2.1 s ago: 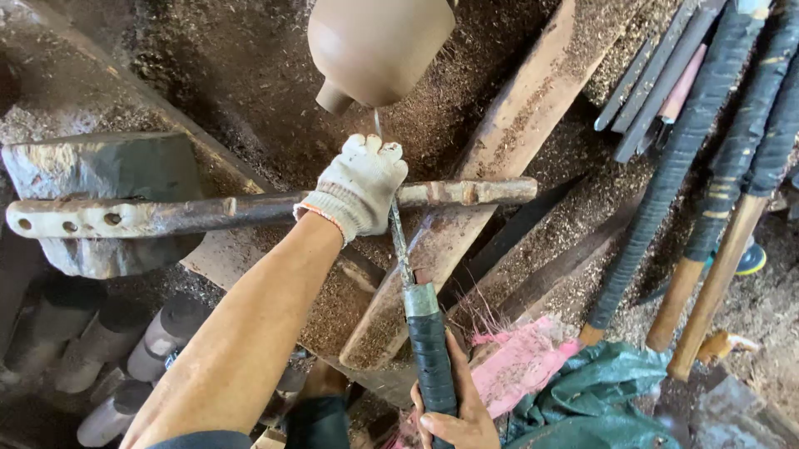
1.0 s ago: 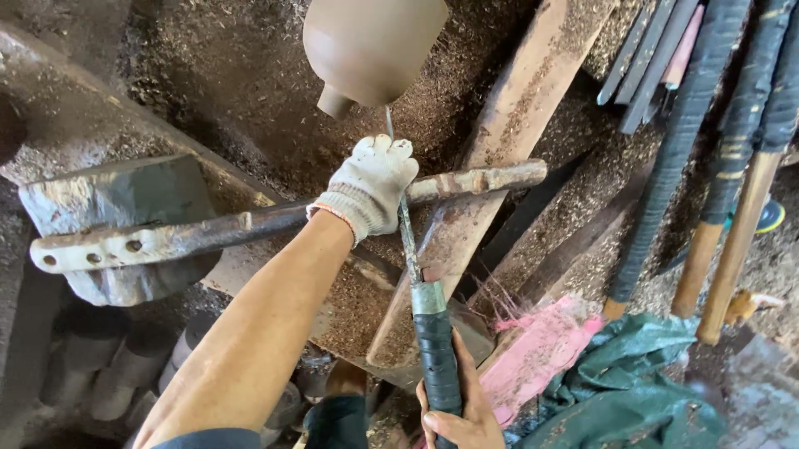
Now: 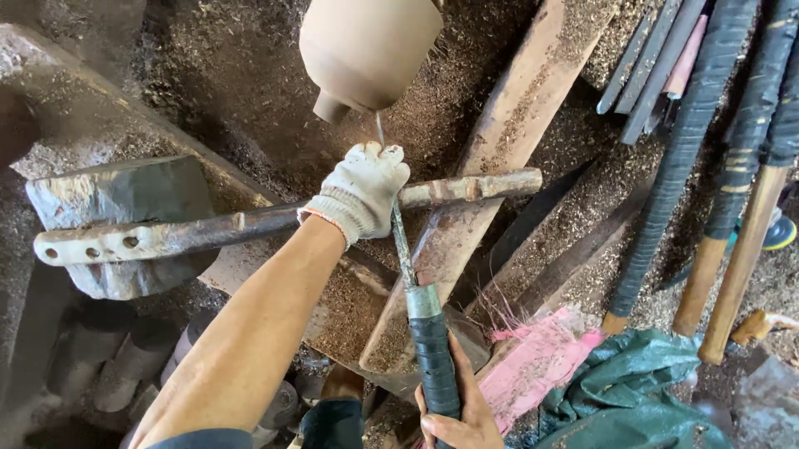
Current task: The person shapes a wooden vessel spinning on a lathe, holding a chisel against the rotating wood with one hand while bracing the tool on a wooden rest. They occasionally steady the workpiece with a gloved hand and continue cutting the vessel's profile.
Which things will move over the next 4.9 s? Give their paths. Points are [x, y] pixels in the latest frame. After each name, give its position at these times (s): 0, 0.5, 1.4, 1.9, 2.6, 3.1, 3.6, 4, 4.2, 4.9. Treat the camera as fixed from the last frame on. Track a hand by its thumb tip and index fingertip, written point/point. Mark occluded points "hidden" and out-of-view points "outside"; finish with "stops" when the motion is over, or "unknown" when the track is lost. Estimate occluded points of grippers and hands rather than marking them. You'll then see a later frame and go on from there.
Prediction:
long chisel with black taped handle: [421, 296] [432, 293] [406, 300] [377, 304] [393, 302] [403, 302] [387, 301] [388, 302] [391, 303] [405, 303]
left hand: [383, 208]/[390, 189] [371, 216]/[380, 196] [376, 208]/[386, 190] [369, 210]/[383, 192] [362, 214]/[376, 191] [364, 216]/[376, 196] [367, 208]/[380, 191] [371, 210]/[383, 192] [364, 209]/[374, 193] [367, 202]/[376, 191]
right hand: [429, 419]/[449, 329] [458, 415]/[459, 319] [395, 434]/[434, 341] [339, 425]/[399, 344] [383, 424]/[417, 334] [404, 424]/[428, 337] [366, 426]/[407, 339] [365, 424]/[410, 338] [374, 424]/[413, 337] [403, 426]/[432, 338]

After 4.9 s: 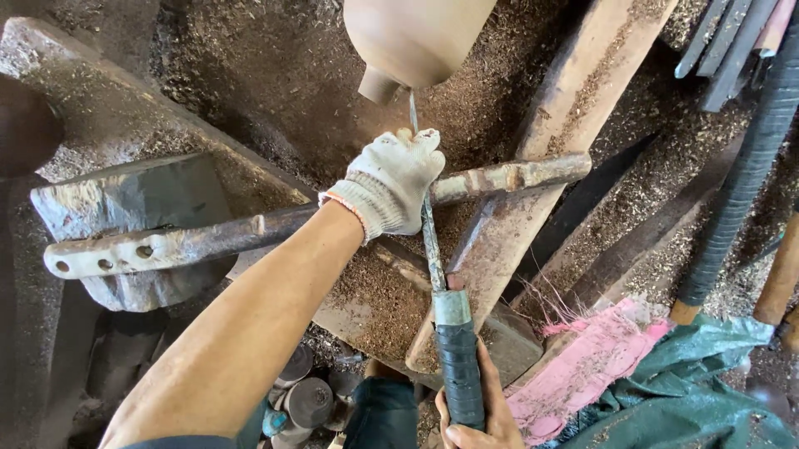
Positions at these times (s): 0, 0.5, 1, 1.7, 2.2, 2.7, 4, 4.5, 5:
long chisel with black taped handle: [449, 301] [440, 301] [410, 300] [436, 303] [463, 300] [473, 298] [452, 302] [444, 307] [464, 302]
left hand: [406, 192]/[415, 179] [404, 200]/[417, 181] [404, 201]/[423, 179] [413, 201]/[428, 182] [416, 202]/[426, 186] [421, 206]/[427, 188] [424, 201]/[428, 185] [412, 201]/[423, 190] [417, 205]/[425, 188]
right hand: [451, 433]/[476, 337] [438, 438]/[467, 340] [370, 431]/[428, 350] [413, 436]/[458, 347] [472, 438]/[494, 339] [492, 434]/[505, 334] [446, 442]/[478, 349] [428, 443]/[469, 352] [471, 436]/[492, 337]

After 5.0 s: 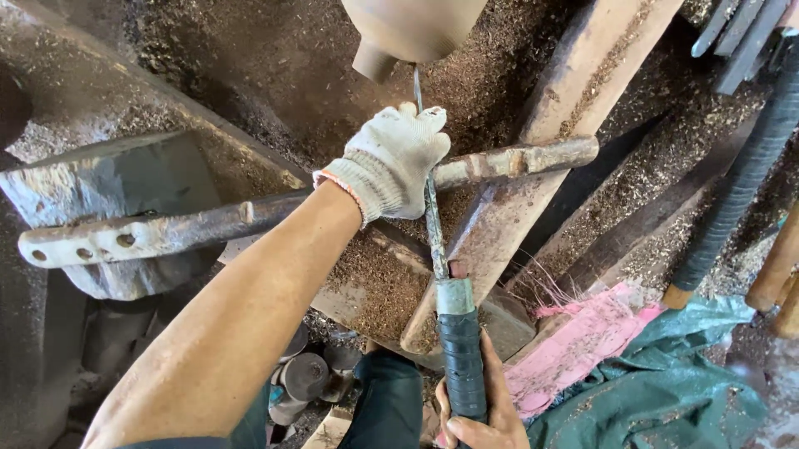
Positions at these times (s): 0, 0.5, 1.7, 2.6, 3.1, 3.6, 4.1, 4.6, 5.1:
long chisel with black taped handle: [454, 289] [466, 285] [446, 294] [641, 309] [688, 303] [742, 296] outside outside [642, 237]
wooden tool rest (bar on a log block): [207, 224] [207, 224] [207, 224] [207, 224] [207, 224] [207, 224] [207, 224] [276, 150] [348, 192]
left hand: [408, 185]/[418, 167] [411, 184]/[416, 163] [417, 179]/[429, 166] [428, 170]/[413, 124] [466, 59]/[446, 42] [473, 48]/[446, 30] [369, 121]/[348, 52] [328, 130]/[311, 145] [434, 185]/[414, 127]
right hand: [456, 427]/[480, 325] [476, 419]/[493, 317] [427, 436]/[471, 341] [626, 437]/[684, 379] unknown

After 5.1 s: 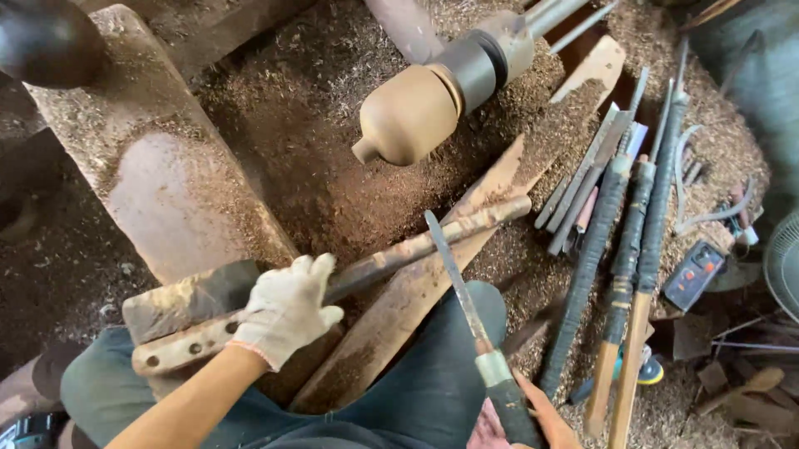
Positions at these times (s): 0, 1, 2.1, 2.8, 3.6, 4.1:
long chisel with black taped handle: [492, 365] [440, 335] [447, 328] [456, 325] [448, 324] [457, 318]
wooden tool rest (bar on a log block): [275, 312] [215, 285] stops
left hand: [339, 311]/[329, 264] [409, 259]/[406, 238] [413, 254]/[408, 234] [413, 256]/[409, 243] [416, 254]/[414, 233] [416, 259]/[412, 233]
right hand: [519, 417]/[518, 371] [453, 432]/[474, 357] [467, 419]/[476, 339] [480, 417]/[488, 338] [462, 423]/[476, 335] [479, 408]/[488, 329]

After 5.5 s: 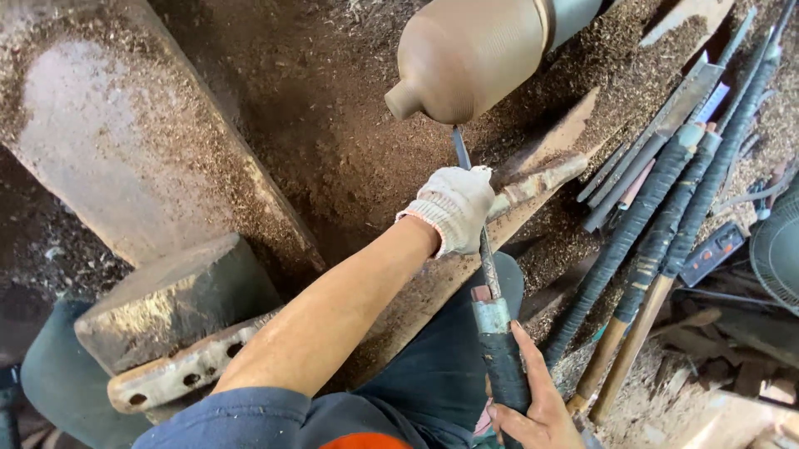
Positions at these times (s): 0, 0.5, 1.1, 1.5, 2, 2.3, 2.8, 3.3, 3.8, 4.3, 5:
long chisel with black taped handle: [491, 313] [497, 310] [499, 309] [493, 310] [508, 303] [522, 291] [520, 292] [504, 300] [495, 305] [512, 302] [528, 283]
left hand: [469, 233]/[470, 195] [468, 221]/[466, 199] [464, 229]/[459, 211] [466, 228]/[462, 208] [470, 228]/[463, 208] [470, 222]/[464, 206] [473, 223]/[465, 206] [472, 225]/[466, 206] [469, 229]/[465, 204] [473, 224]/[468, 207] [474, 221]/[468, 199]
right hand: [497, 414]/[514, 330] [502, 405]/[516, 324] [517, 408]/[525, 331] [501, 402]/[514, 325] [529, 394]/[528, 316] [544, 379]/[544, 300] [542, 380]/[539, 295] [512, 392]/[520, 315] [494, 394]/[509, 314] [522, 395]/[530, 314] [554, 365]/[551, 283]

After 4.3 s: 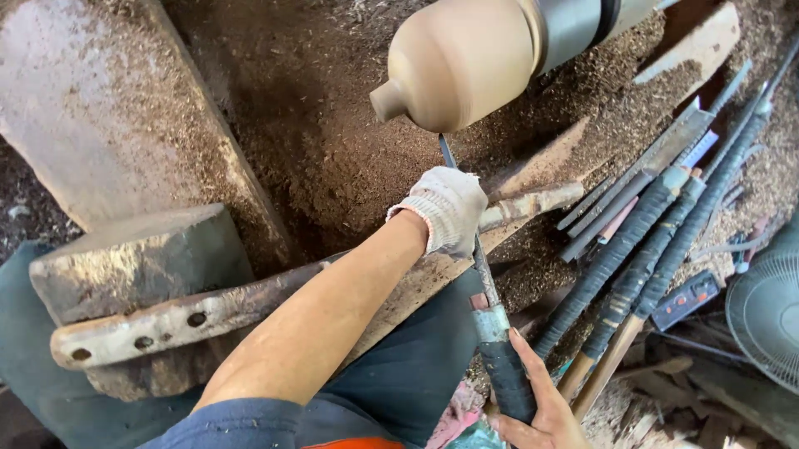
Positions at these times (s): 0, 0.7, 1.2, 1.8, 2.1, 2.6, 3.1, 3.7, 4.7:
long chisel with black taped handle: [491, 321] [509, 303] [506, 307] [481, 314] [472, 316] [483, 314] [477, 325] [470, 322] [464, 348]
left hand: [458, 239]/[455, 220] [459, 236]/[456, 213] [457, 234]/[454, 214] [451, 238]/[451, 213] [450, 242]/[452, 213] [452, 240]/[449, 217] [460, 240]/[473, 211] [482, 90]/outside [440, 219]/[470, 195]
right hand: [493, 417]/[509, 335] [529, 388]/[533, 305] [523, 404]/[533, 319] [477, 411]/[498, 337] [462, 409]/[492, 335] [478, 410]/[499, 330] [471, 417]/[505, 345] [498, 380]/[500, 346] [494, 372]/[470, 365]

